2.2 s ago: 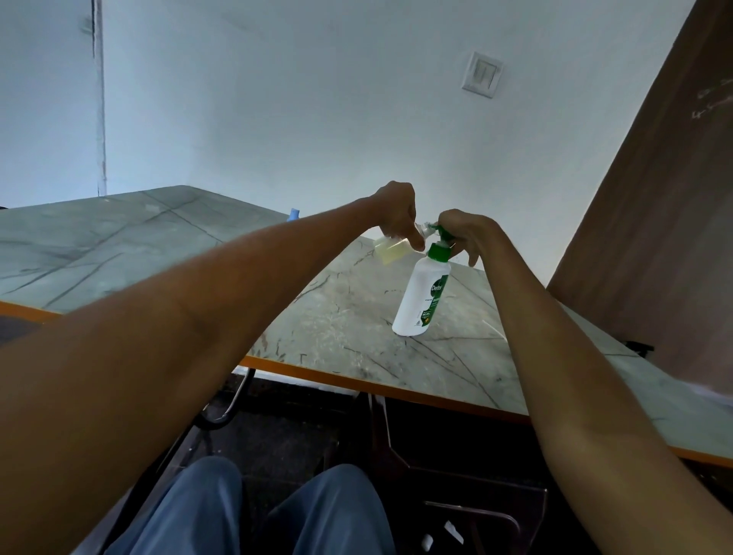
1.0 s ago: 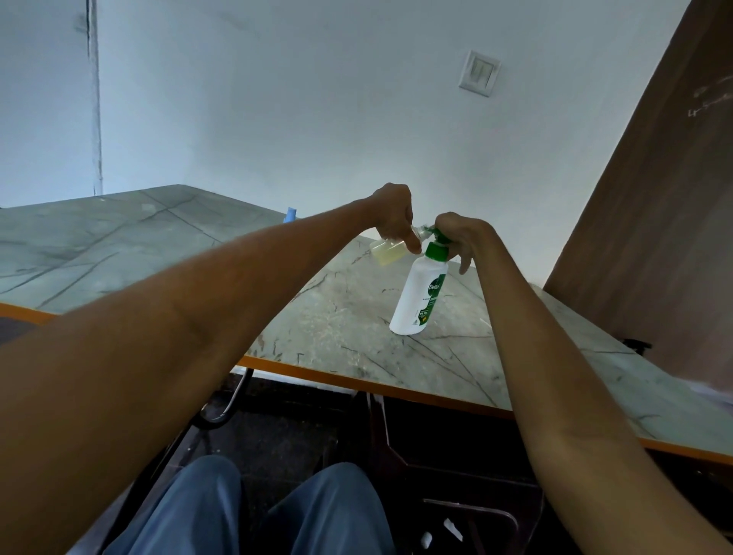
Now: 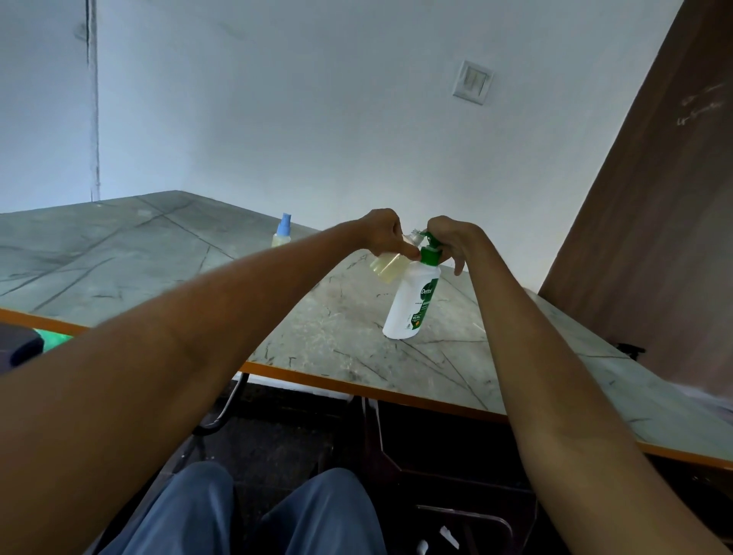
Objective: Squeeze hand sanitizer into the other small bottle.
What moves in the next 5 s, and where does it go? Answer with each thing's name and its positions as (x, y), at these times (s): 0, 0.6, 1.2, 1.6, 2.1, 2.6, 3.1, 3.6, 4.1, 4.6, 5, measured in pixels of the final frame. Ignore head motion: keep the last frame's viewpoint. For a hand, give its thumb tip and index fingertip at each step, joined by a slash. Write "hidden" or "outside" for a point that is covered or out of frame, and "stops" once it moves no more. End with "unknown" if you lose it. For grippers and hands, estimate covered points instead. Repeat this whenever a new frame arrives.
left hand: (419, 257)/(396, 248) (413, 234)/(404, 246) (415, 250)/(405, 244) (417, 247)/(406, 241) (418, 248)/(405, 243) (417, 250)/(405, 243) (418, 253)/(406, 245) (419, 252)/(407, 245) (419, 254)/(406, 245) (416, 260)/(404, 249) (408, 239)/(391, 231)
right hand: (436, 233)/(425, 246) (433, 232)/(422, 243) (430, 237)/(424, 252) (430, 235)/(422, 250) (431, 237)/(422, 252) (432, 239)/(422, 254) (434, 241)/(425, 258) (433, 239)/(425, 257) (434, 242)/(425, 259) (434, 226)/(428, 238) (444, 203)/(432, 220)

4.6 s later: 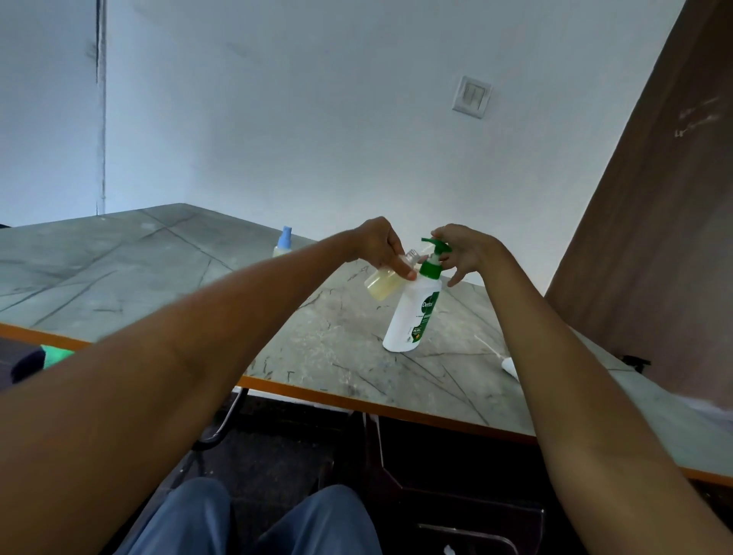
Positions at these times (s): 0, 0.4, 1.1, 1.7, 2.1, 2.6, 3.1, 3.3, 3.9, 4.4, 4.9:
small clear bottle of yellowish liquid: (388, 279) (385, 269) (390, 261) (392, 262) (393, 267) (389, 258) (388, 262) (382, 269) (390, 273) stops
left hand: (415, 273)/(403, 262) (407, 252)/(391, 244) (408, 251)/(398, 250) (408, 229)/(415, 258) (410, 256)/(414, 264) (411, 264)/(406, 252) (410, 261)/(406, 255) (406, 264)/(401, 259) (416, 267)/(408, 261) stops
right hand: (432, 239)/(427, 251) (443, 216)/(431, 233) (428, 239)/(411, 244) (429, 238)/(411, 239) (428, 239)/(414, 238) (423, 232)/(408, 230) (413, 240)/(397, 241) (412, 247)/(395, 251) (425, 253)/(409, 262) stops

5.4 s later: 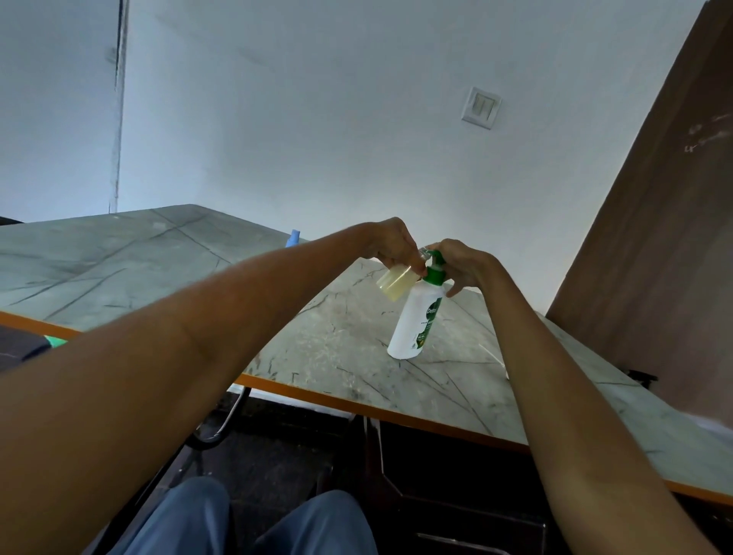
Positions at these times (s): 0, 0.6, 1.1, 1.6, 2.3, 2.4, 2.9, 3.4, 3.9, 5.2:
left hand: (425, 272)/(417, 265) (425, 271)/(418, 264) (424, 272)/(418, 265) (423, 275)/(417, 253) (398, 297)/(401, 277) (400, 294)/(403, 276) (399, 289)/(398, 268) (399, 291)/(398, 271) (397, 292)/(397, 273) (398, 289)/(397, 267)
right hand: (436, 258)/(418, 264) (435, 257)/(418, 269) (436, 257)/(423, 270) (439, 260)/(423, 272) (436, 259)/(424, 269) (434, 258)/(424, 268) (431, 256)/(425, 272) stops

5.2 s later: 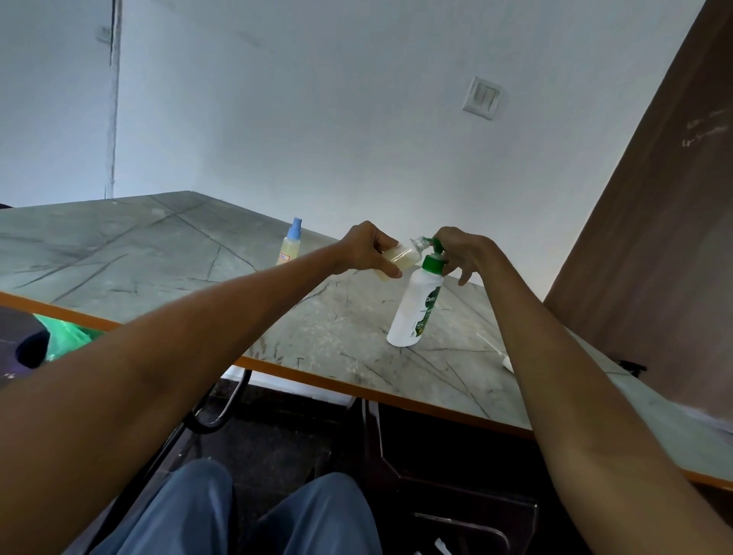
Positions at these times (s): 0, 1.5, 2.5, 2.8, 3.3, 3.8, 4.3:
small clear bottle of yellowish liquid: (401, 256) (400, 255) (398, 255) (398, 257) (395, 256) (387, 250) (399, 254)
left hand: (400, 278)/(399, 256) (396, 274)/(397, 252) (398, 274)/(396, 249) (396, 276)/(395, 252) (397, 276)/(388, 258) (395, 269)/(381, 252) (402, 273)/(393, 249)
right hand: (439, 247)/(432, 261) (441, 246)/(428, 263) (440, 246)/(429, 263) (438, 249)/(427, 264) (455, 198)/(431, 221) (430, 230)/(419, 235) (421, 234)/(417, 237)

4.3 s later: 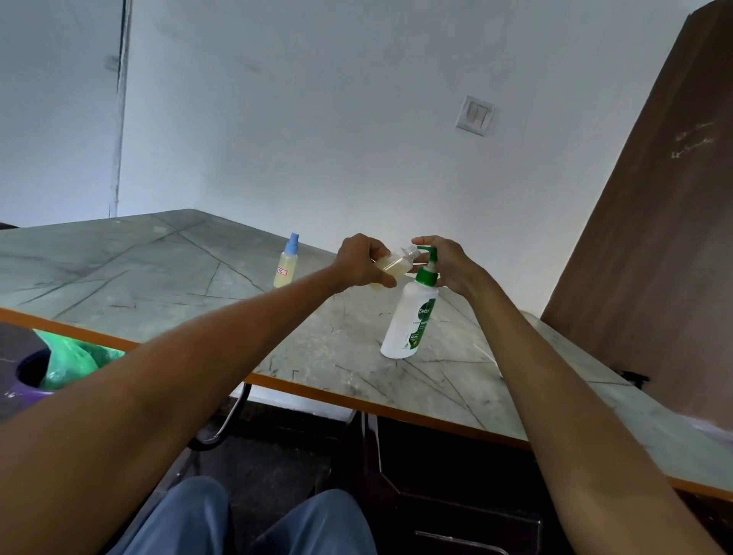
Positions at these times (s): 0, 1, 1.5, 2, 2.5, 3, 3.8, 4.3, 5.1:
right hand: (415, 247)/(411, 250) (418, 254)/(404, 255) (418, 256)/(407, 258) (421, 256)/(410, 256) (417, 255)/(410, 259) (418, 255)/(414, 261) stops

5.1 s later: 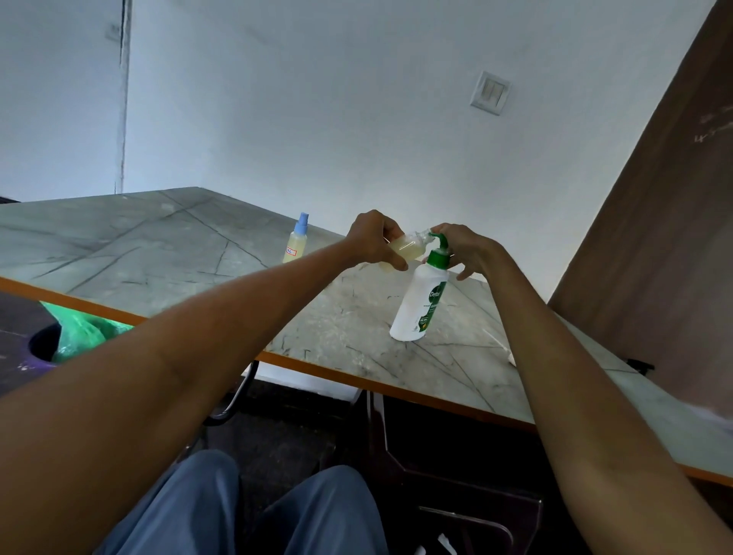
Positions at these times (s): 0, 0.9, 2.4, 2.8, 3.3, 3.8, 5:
left hand: (409, 269)/(400, 247) (411, 271)/(401, 247) (409, 275)/(392, 261) (414, 272)/(398, 255) (408, 273)/(393, 250) (417, 269)/(402, 246) (416, 274)/(401, 250)
right hand: (433, 237)/(430, 246) (432, 236)/(429, 246) (458, 229)/(444, 226) (453, 247)/(444, 229) (450, 250)/(445, 230) (447, 250)/(443, 229) (454, 252)/(440, 236)

